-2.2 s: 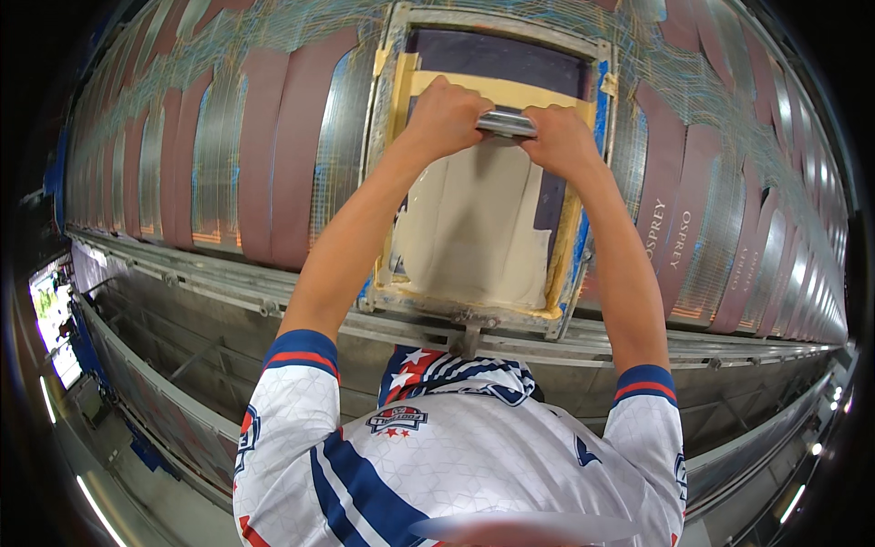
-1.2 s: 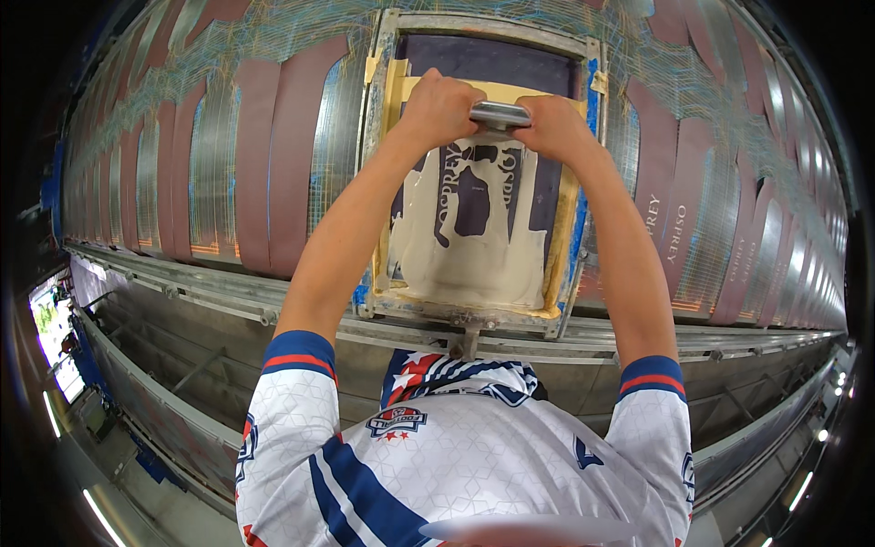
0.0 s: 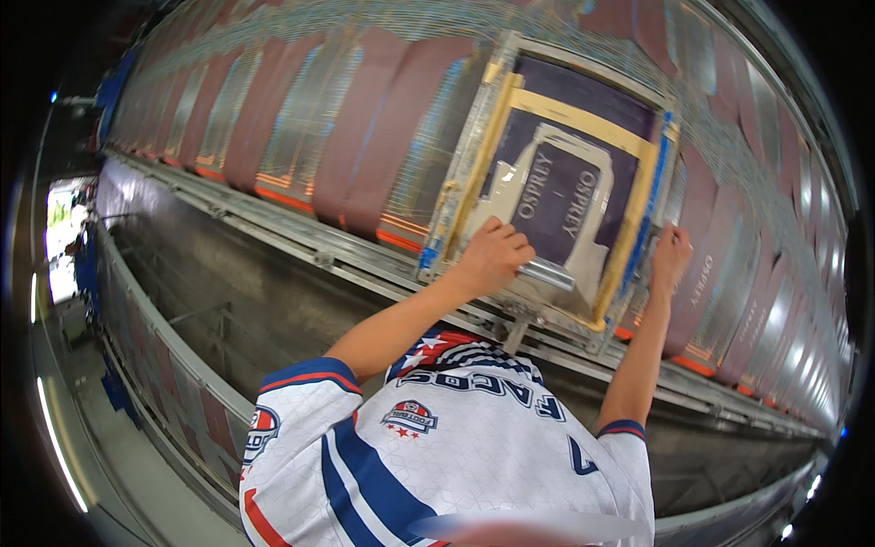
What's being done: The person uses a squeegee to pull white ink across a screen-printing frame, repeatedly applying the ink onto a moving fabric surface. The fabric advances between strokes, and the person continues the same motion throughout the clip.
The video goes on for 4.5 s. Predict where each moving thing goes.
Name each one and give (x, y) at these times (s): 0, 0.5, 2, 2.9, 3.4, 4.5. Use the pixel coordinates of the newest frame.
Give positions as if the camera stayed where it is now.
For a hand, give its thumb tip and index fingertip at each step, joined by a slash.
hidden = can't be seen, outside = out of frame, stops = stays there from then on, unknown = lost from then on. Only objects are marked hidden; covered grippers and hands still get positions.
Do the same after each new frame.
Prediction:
metal-handled squeegee: (536, 271) (419, 213) (469, 98) (383, 164) (423, 122) (470, 97)
taped screen-printing frame: (554, 189) (466, 142) (456, 151) stops
left hand: (512, 266)/(524, 257) (413, 218)/(415, 207) (455, 109)/(453, 94) (379, 181)/(369, 179) (417, 142)/(402, 141) (455, 101)/(457, 91)
right hand: (666, 219)/(664, 226) (572, 171)/(574, 179) (488, 119)/(498, 109) (581, 284)/(596, 273) (567, 328)/(584, 321) (490, 115)/(496, 108)

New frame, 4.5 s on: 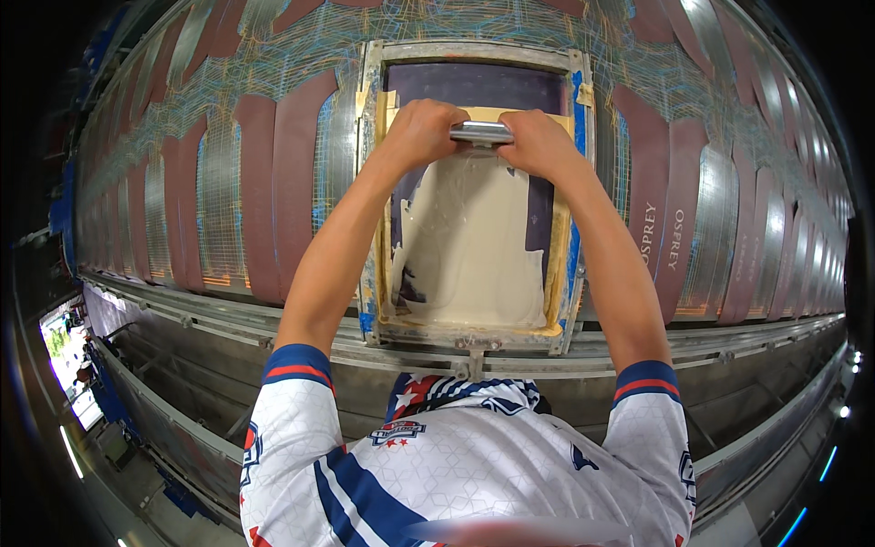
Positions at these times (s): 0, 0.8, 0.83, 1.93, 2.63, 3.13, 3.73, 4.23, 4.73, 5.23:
metal-handled squeegee: (477, 133) (476, 261) (482, 231) (478, 293) (313, 276) (291, 277) (263, 288) (262, 297) (255, 294) (249, 293)
taped screen-printing frame: (473, 191) (473, 191) (473, 191) (473, 191) (328, 185) (310, 189) (300, 186) (296, 189) (298, 187) (294, 175)
left hand: (463, 143)/(462, 130) (457, 263)/(460, 255) (459, 243)/(461, 234) (453, 297)/(462, 284) (305, 283)/(303, 272) (288, 285)/(287, 257) (256, 288)/(260, 275) (257, 297)/(258, 280) (254, 294)/(255, 279) (252, 293)/(251, 278)
right hand: (505, 148)/(508, 137) (505, 269)/(502, 256) (507, 250)/(505, 237) (578, 216)/(598, 206) (449, 185)/(457, 186) (409, 196)/(417, 186) (379, 207)/(390, 186) (371, 213)/(385, 192) stops

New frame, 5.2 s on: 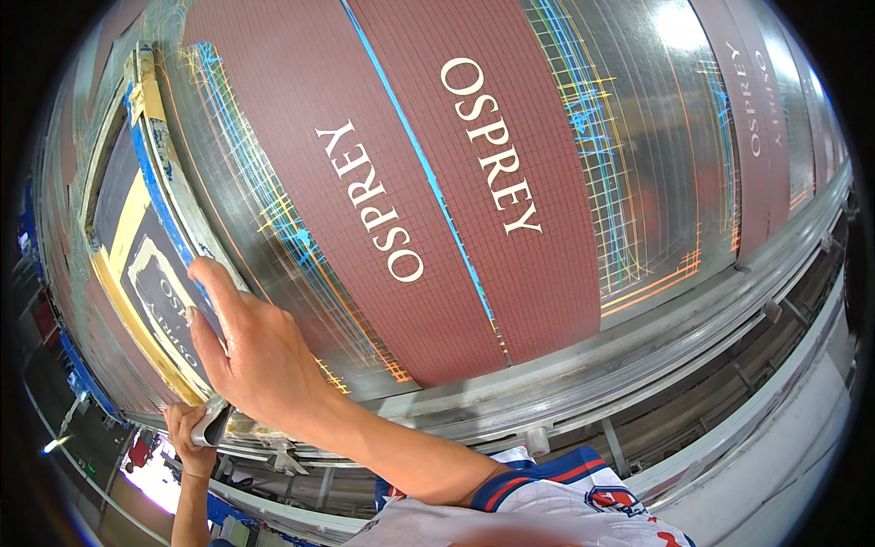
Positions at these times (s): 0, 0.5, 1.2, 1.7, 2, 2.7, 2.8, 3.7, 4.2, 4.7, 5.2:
metal-handled squeegee: (209, 425) (212, 425) (223, 421) (240, 379) (246, 387) (182, 298) (156, 259) (153, 245) (252, 396) (145, 226) (248, 382)
taped screen-printing frame: (161, 278) (157, 282) (170, 292) (173, 313) (186, 314) (186, 298) stops
left hand: (214, 420)/(199, 411) (213, 420)/(201, 412) (220, 422)/(207, 411) (244, 389)/(224, 380) (244, 392)/(229, 391) (188, 312)/(172, 307) (165, 281)/(150, 276) (160, 266)/(145, 255) (247, 394)/(232, 393) (150, 249)/(139, 243) (237, 379)/(225, 378)
right hand: (197, 315)/(202, 261) (198, 318)/(202, 262) (204, 309)/(214, 270) (240, 210)/(251, 182) (267, 181)/(281, 158) (272, 213)/(295, 183) (272, 220)/(295, 191) (169, 246)/(167, 229) (269, 393)/(256, 390) (160, 226)/(155, 210) (273, 377)/(247, 367)

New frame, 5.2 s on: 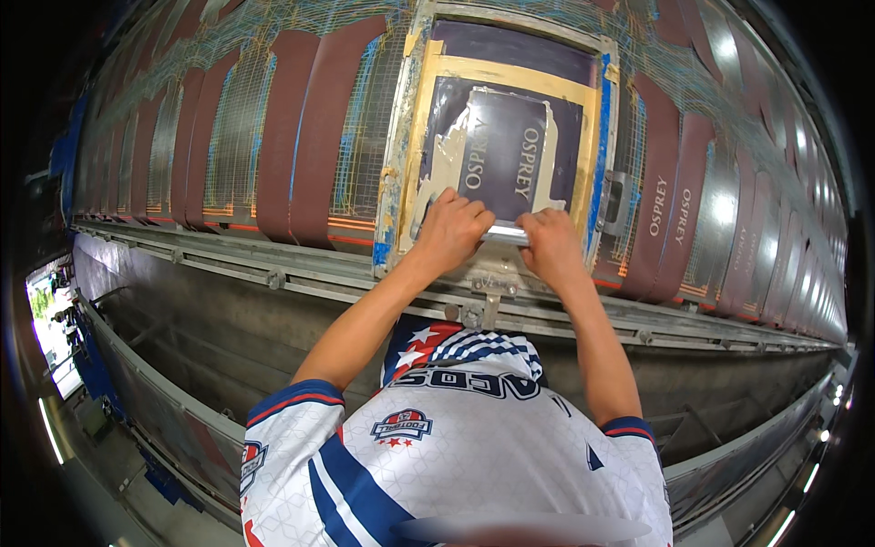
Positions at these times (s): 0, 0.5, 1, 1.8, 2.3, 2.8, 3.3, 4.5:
metal-handled squeegee: (500, 234) (498, 241) (354, 212) (321, 191) (338, 92) (334, 153) (332, 151) (325, 216)
taped screen-printing frame: (502, 145) (501, 148) (379, 122) (338, 132) (338, 132) (338, 132) (338, 132) (330, 134)
left hand: (478, 227)/(483, 218) (471, 248)/(482, 230) (344, 219)/(343, 207) (310, 194)/(306, 183) (319, 107)/(317, 94) (318, 158)/(318, 149) (317, 157)/(315, 148) (310, 219)/(311, 205)
right hand: (523, 243)/(524, 223) (617, 166)/(619, 171) (498, 128)/(502, 129) (449, 127)/(461, 129) (347, 90)/(367, 75) (358, 162)/(357, 151) (356, 159)/(356, 147) (443, 123)/(467, 122)

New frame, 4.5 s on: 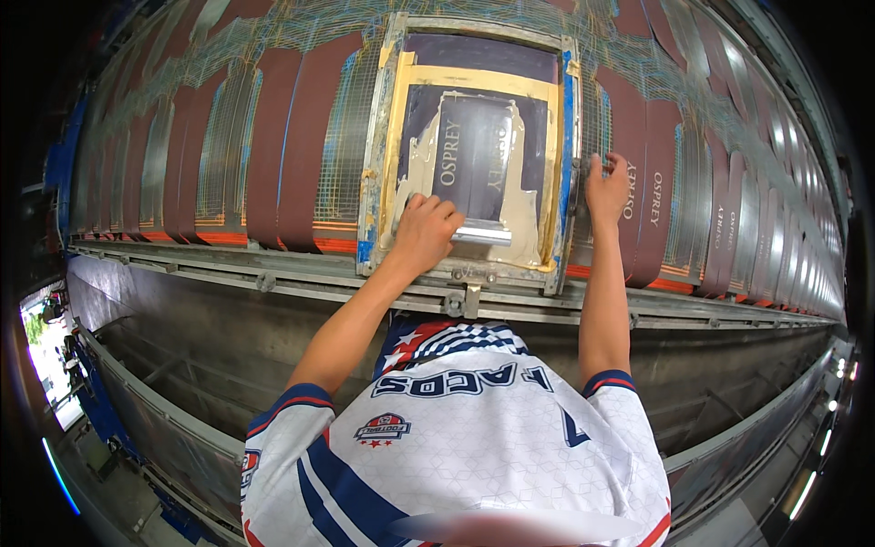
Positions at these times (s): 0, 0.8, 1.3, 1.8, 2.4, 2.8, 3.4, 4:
metal-handled squeegee: (473, 234) (331, 210) (341, 242) (364, 108) (365, 101) (350, 226) (365, 92) (346, 220)
taped screen-printing frame: (473, 148) (348, 134) (350, 142) stops
left hand: (450, 237)/(458, 222) (323, 213)/(323, 204) (325, 242)/(330, 230) (350, 123)/(343, 112) (352, 113)/(351, 105) (334, 229)/(336, 216) (352, 100)/(350, 92) (332, 222)/(336, 210)
right hand: (587, 155)/(601, 155) (456, 129)/(464, 126) (467, 132)/(473, 133) (460, 135)/(472, 134) (384, 113)/(388, 102) (372, 227)/(368, 214) (384, 100)/(390, 92) (361, 223)/(367, 202)

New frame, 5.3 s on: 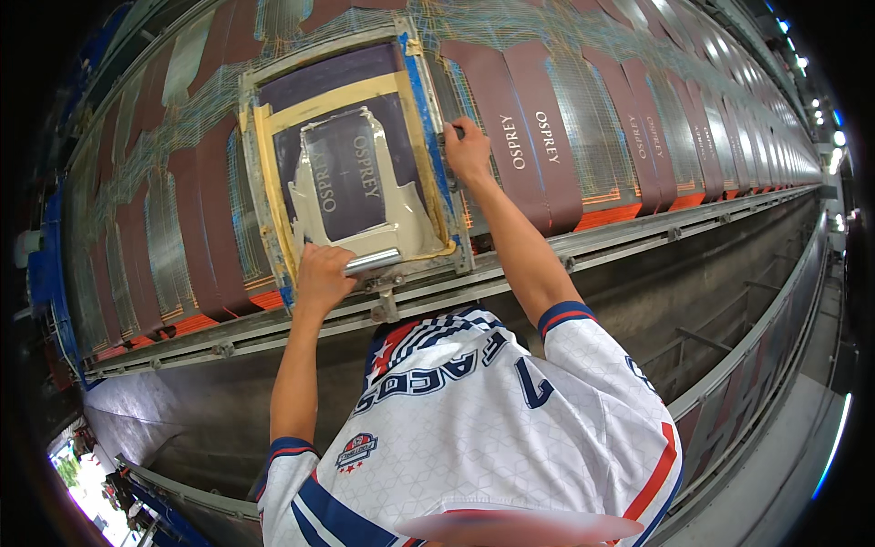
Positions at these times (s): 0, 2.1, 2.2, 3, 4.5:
metal-handled squeegee: (365, 264) (346, 122) (346, 122) (377, 244) (204, 301)
taped screen-printing frame: (347, 164) (349, 171) (349, 171) (352, 169) (221, 205)
left hand: (354, 273)/(351, 261) (335, 134)/(331, 127) (335, 134)/(332, 128) (362, 256)/(360, 241) (202, 306)/(199, 293)
right hand: (446, 125)/(452, 126) (363, 126)/(364, 115) (364, 127)/(365, 116) (462, 128)/(477, 126) (256, 198)/(268, 189)

